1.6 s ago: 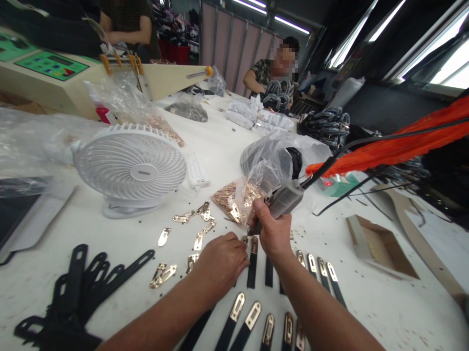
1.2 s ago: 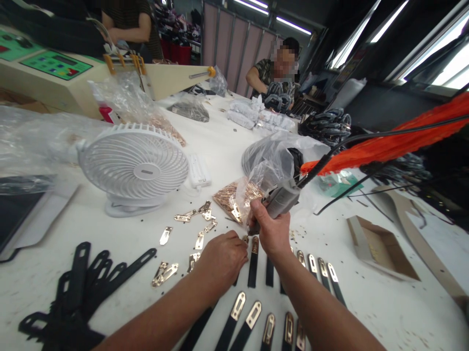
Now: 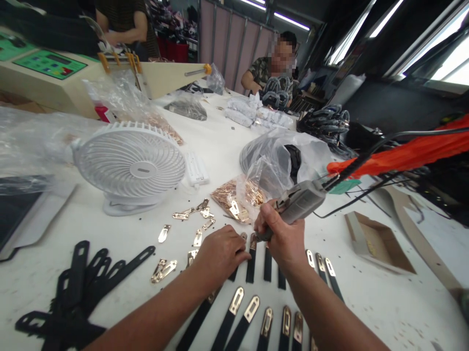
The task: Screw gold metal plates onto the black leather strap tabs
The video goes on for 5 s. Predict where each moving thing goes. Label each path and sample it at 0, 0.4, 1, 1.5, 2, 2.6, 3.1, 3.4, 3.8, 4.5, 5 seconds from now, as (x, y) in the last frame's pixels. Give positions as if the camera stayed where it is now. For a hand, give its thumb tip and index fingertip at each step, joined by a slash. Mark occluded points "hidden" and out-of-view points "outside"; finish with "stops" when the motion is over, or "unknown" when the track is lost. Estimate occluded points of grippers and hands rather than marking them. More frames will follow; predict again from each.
grey electric screwdriver: (295, 207) (295, 212) (296, 213) (300, 213) (301, 212) (300, 213) (300, 214) (301, 214) (302, 215) (309, 212) (287, 201)
left hand: (249, 254)/(242, 257) (248, 255)/(242, 256) (248, 256)/(241, 255) (250, 259)/(244, 251) (250, 250)/(246, 252) (251, 248)/(248, 252) (250, 250)/(246, 252) (250, 249)/(246, 252) (251, 247)/(249, 250) (249, 248)/(246, 251) (248, 246)/(245, 256)
right hand: (262, 205)/(264, 218) (264, 211)/(265, 225) (266, 210)/(267, 227) (269, 210)/(271, 224) (270, 208)/(271, 224) (267, 210)/(270, 228) (268, 211)/(268, 220) (268, 211)/(270, 222) (269, 210)/(271, 221) (276, 204)/(277, 218) (257, 196)/(259, 208)

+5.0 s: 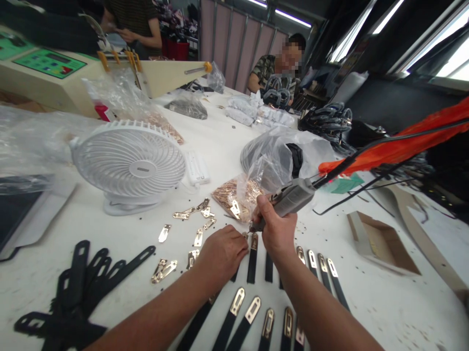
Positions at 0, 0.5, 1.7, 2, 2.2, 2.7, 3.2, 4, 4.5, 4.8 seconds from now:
grey electric screwdriver: (289, 201) (284, 200) (284, 201) (288, 201) (289, 201) (296, 202) (291, 198) (283, 199) (280, 201) (277, 202)
left hand: (249, 246)/(246, 256) (251, 248)/(246, 258) (251, 244)/(250, 256) (250, 241)/(248, 240) (249, 241)/(244, 242) (246, 240)/(242, 242) (244, 241)/(243, 239) (244, 242)/(242, 245) stops
right hand: (258, 196)/(260, 208) (254, 197)/(257, 210) (255, 200)/(261, 214) (258, 200)/(260, 211) (261, 201)/(262, 215) (270, 204)/(265, 209) (267, 201)/(264, 207) (257, 202)/(258, 211) (253, 203)/(256, 214) (250, 204)/(256, 217)

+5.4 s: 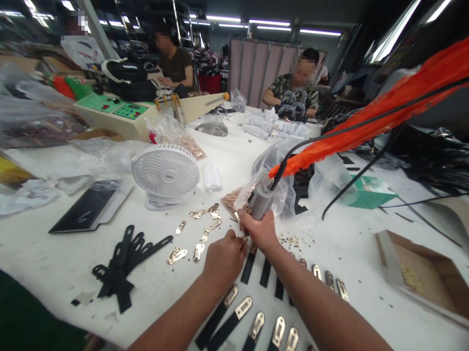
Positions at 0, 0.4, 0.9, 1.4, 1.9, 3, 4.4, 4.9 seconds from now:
grey electric screwdriver: (260, 203) (258, 198) (258, 198) (295, 203) (292, 207) (298, 208) (287, 207) (285, 208)
left hand: (243, 245)/(241, 247) (241, 246)/(244, 249) (229, 236)/(231, 230) (247, 241)/(251, 235) (250, 245)/(250, 248) (252, 247)/(250, 246) (256, 261)/(257, 255) (255, 261)/(257, 255)
right hand: (237, 210)/(244, 220) (231, 202)/(239, 209) (236, 198)/(240, 210) (268, 198)/(270, 214) (261, 201)/(265, 219) (265, 203)/(268, 219) (260, 202)/(264, 214) (259, 203)/(263, 217)

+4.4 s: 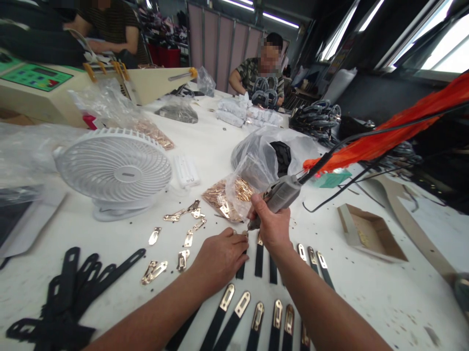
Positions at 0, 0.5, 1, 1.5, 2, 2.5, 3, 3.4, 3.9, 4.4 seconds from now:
grey electric screwdriver: (278, 197) (277, 198) (273, 200) (266, 199) (293, 190) (328, 194) (318, 192) (328, 191) (327, 201) (325, 204)
left hand: (248, 255)/(249, 249) (247, 256)/(249, 249) (247, 255)/(247, 251) (245, 254)/(246, 254) (248, 254)/(248, 254) (266, 250)/(271, 242) (267, 252)/(268, 250) (270, 254)/(272, 247) (277, 249)/(271, 246) (275, 247)/(270, 251)
right hand: (252, 195)/(255, 207) (251, 196)/(254, 210) (244, 200)/(251, 216) (242, 204)/(249, 217) (270, 194)/(267, 206) (308, 192)/(301, 199) (302, 191)/(297, 198) (309, 189)/(303, 198) (307, 199)/(297, 214) (303, 203)/(294, 215)

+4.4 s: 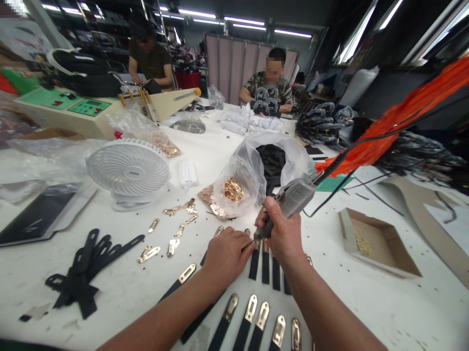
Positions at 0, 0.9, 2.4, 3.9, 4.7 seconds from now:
grey electric screwdriver: (291, 201) (293, 200) (291, 196) (265, 198) (271, 199)
left hand: (254, 244)/(252, 248) (252, 243)/(252, 248) (253, 247)/(250, 253) (250, 249)/(247, 259) (250, 250)/(249, 255)
right hand: (267, 199)/(266, 212) (270, 198)/(267, 212) (268, 193)/(268, 205) (242, 201)/(249, 213) (244, 200)/(250, 213)

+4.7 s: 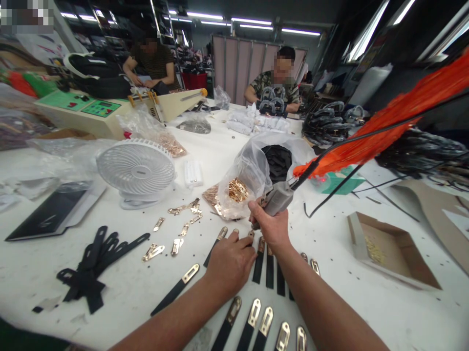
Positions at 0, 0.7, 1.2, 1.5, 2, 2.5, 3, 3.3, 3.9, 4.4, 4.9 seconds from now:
grey electric screwdriver: (276, 201) (290, 201) (341, 220) (362, 225) (384, 223) (385, 226) (387, 228) (395, 230) (390, 226) (338, 204) (314, 206)
left hand: (254, 252)/(253, 257) (256, 249)/(256, 254) (269, 251)/(264, 255) (269, 252)/(271, 252) (269, 252)/(275, 250) (278, 255)/(285, 251) (282, 256)/(285, 249) (281, 256)/(285, 253) (269, 257)/(273, 253) (268, 262)/(272, 253) (271, 267)/(272, 253)
right hand: (249, 201)/(254, 215) (262, 200)/(265, 210) (303, 215)/(303, 223) (319, 219)/(317, 230) (337, 219)/(332, 211) (339, 218)/(329, 224) (344, 218)/(331, 225) (350, 220)/(336, 227) (347, 214)/(336, 223) (308, 196)/(303, 205) (289, 201)/(286, 208)

